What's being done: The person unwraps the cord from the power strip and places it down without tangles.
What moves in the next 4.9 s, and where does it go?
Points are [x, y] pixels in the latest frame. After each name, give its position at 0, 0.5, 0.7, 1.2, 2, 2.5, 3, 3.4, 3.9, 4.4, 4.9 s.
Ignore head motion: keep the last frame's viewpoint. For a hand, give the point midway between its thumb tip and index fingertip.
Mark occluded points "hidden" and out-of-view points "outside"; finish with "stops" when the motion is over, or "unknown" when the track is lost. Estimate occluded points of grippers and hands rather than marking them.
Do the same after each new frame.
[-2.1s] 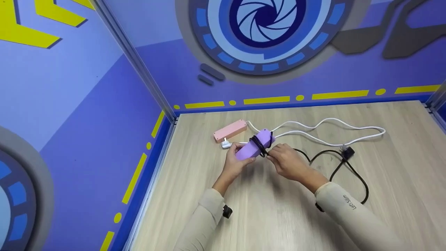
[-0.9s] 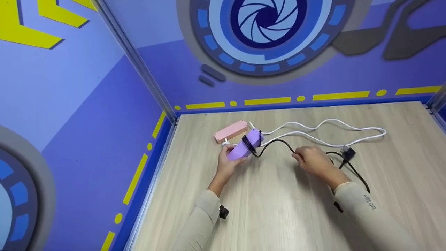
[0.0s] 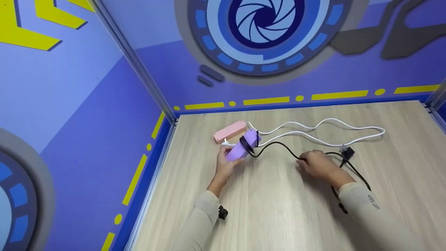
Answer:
purple power strip with black cord: [243, 145] [250, 147] [252, 146] [254, 144] [253, 144] [253, 149] [247, 146] [243, 145] [246, 145] [250, 149] [253, 149]
left hand: [241, 156] [248, 157] [251, 156] [253, 154] [252, 154] [251, 159] [245, 156] [241, 155] [244, 156] [248, 159] [251, 160]
right hand: [300, 163] [284, 156] [270, 160] [258, 165] [268, 156] [276, 144] [291, 145] [300, 156] [295, 153] [272, 158] [273, 157]

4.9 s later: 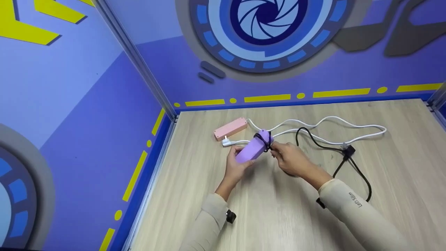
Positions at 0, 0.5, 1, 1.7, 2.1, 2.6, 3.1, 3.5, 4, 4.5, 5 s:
purple power strip with black cord: [254, 146] [253, 151] [253, 150] [241, 146] [239, 145] [241, 146] [247, 148] [254, 147] [251, 146] [252, 146] [246, 144]
left hand: [252, 157] [253, 160] [251, 160] [240, 155] [238, 155] [240, 156] [246, 158] [251, 157] [251, 156] [252, 156] [247, 154]
right hand: [274, 155] [277, 150] [282, 143] [297, 147] [295, 156] [289, 159] [282, 147] [272, 156] [273, 156] [276, 149] [289, 144]

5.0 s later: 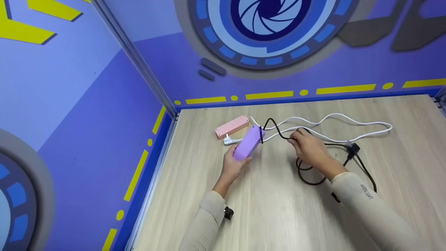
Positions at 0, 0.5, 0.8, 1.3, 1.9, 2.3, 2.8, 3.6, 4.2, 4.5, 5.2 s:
purple power strip with black cord: [248, 143] [236, 147] [231, 151] [236, 159] [235, 164] [233, 155] stops
left hand: [249, 153] [236, 159] [225, 159] [228, 162] [229, 164] [231, 159] [232, 159] [272, 174] [291, 175] [299, 168] [311, 166]
right hand: [292, 143] [310, 144] [314, 145] [312, 145] [344, 162] [347, 166] unknown

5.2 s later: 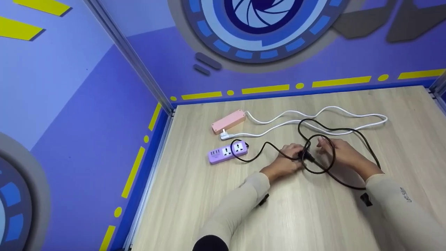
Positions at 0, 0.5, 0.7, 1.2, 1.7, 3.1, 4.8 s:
purple power strip with black cord: [228, 152] [228, 152] [227, 152] [228, 152] [228, 151] [205, 149] [194, 148]
left hand: [307, 159] [290, 168] [277, 171] [251, 169] [239, 168] [208, 163] [198, 161]
right hand: [321, 146] [345, 149] [357, 150] [367, 147] [377, 147] [434, 149] [440, 150]

